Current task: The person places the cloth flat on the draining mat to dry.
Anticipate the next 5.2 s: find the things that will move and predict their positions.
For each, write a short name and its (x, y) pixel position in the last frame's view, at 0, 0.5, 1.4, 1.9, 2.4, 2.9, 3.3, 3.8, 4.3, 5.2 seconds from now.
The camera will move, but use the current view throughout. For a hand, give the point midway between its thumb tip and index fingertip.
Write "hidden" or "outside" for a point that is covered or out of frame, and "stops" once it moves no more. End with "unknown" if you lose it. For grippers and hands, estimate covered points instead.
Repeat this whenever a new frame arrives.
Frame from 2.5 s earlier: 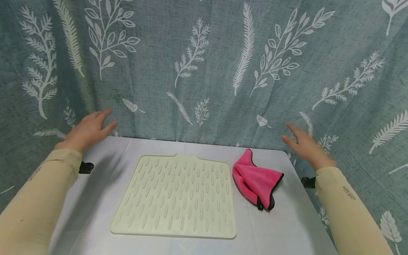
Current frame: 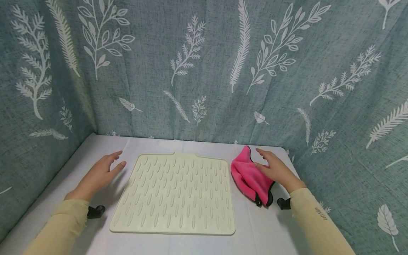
pink cloth with black trim: (252, 178) (252, 178) (252, 178) (252, 178) (252, 179) (251, 180) (250, 177) (248, 170) (240, 162) (219, 160)
left hand: (119, 157) (121, 167) (121, 182) (120, 187) stops
right hand: (250, 157) (245, 162) (239, 168) unknown

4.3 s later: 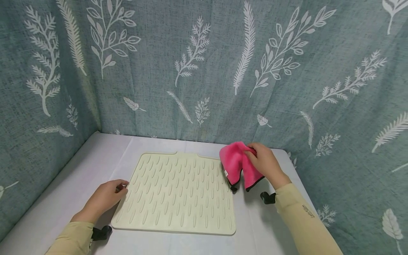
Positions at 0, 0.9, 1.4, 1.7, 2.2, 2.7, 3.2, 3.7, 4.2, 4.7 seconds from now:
pink cloth with black trim: (241, 165) (221, 162) (211, 163) (205, 165) (197, 167) (193, 168) (190, 168) (188, 171) (188, 176) (187, 181)
right hand: (240, 150) (221, 147) (210, 147) (204, 148) (196, 150) (192, 151) (190, 151) (187, 154) (187, 159) (185, 165)

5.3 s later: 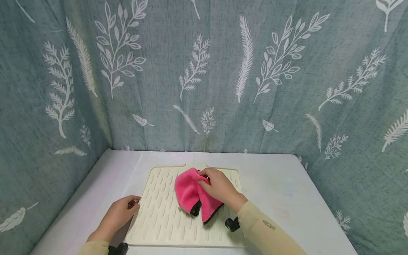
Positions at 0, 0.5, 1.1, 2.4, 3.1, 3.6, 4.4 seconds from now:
left hand: (135, 201) (135, 201) (137, 199) (161, 180) (172, 179) (174, 181) (164, 178)
right hand: (194, 179) (194, 179) (202, 178) (221, 182) (218, 186) (217, 189) (224, 186)

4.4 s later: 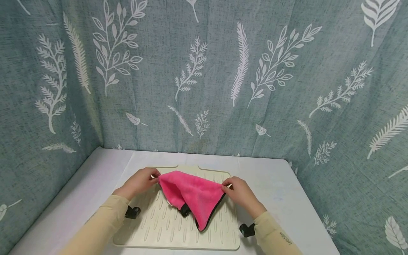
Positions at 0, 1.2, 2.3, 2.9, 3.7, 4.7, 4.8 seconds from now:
left hand: (156, 179) (153, 178) (154, 177) (166, 192) (173, 204) stops
right hand: (216, 188) (218, 184) (219, 181) (222, 180) (222, 185) stops

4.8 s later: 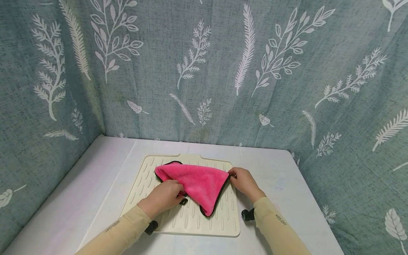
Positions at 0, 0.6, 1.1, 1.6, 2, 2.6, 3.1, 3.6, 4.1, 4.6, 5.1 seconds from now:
pink cloth with black trim: (195, 183) (195, 184) (195, 183) (191, 184) (189, 184) (188, 186) stops
left hand: (176, 196) (175, 195) (164, 193) (148, 199) (143, 203) (139, 211) (139, 213) (139, 214) (140, 214) (145, 201) (153, 182)
right hand: (223, 175) (224, 175) (224, 171) (224, 167) (224, 164) (223, 163) (222, 163) (222, 164) (222, 165) (225, 164) (229, 173)

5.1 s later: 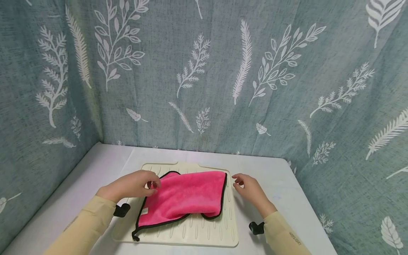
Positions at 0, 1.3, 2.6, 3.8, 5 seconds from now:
left hand: (152, 190) (164, 171) (170, 174) (165, 165) (158, 162)
right hand: (227, 180) (220, 206) (211, 213) (217, 213) (228, 193)

